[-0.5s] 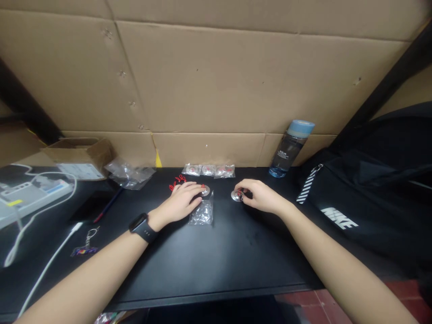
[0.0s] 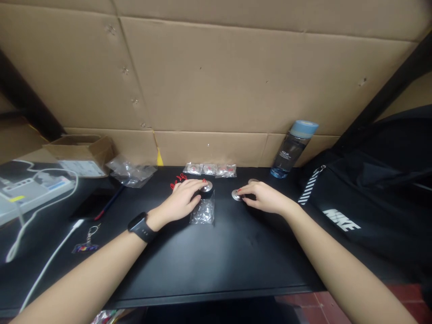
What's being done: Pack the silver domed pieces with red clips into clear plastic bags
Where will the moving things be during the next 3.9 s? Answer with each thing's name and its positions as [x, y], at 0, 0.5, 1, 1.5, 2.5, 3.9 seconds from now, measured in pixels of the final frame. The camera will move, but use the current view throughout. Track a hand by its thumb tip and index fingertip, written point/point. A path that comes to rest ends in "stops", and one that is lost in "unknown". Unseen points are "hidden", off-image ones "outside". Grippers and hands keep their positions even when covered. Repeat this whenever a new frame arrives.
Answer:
silver domed piece with red clip: [207, 187] [209, 173] [225, 184] [225, 188] [224, 187] [235, 189]
silver domed piece with red clip: [237, 194] [224, 176] [228, 184] [227, 188] [227, 187] [239, 189]
small clear plastic bag: [203, 212] [203, 212] [203, 212] [203, 212] [203, 212] [212, 210]
left hand: [200, 195]/[210, 183] [203, 194]/[210, 170] [216, 214]/[223, 180] [219, 217]/[225, 183] [219, 216]/[224, 186] [205, 220]/[222, 209]
right hand: [245, 198]/[235, 197] [239, 191]/[227, 176] [235, 196]/[229, 184] [231, 197]/[227, 184] [230, 200]/[221, 192] [237, 198]/[234, 191]

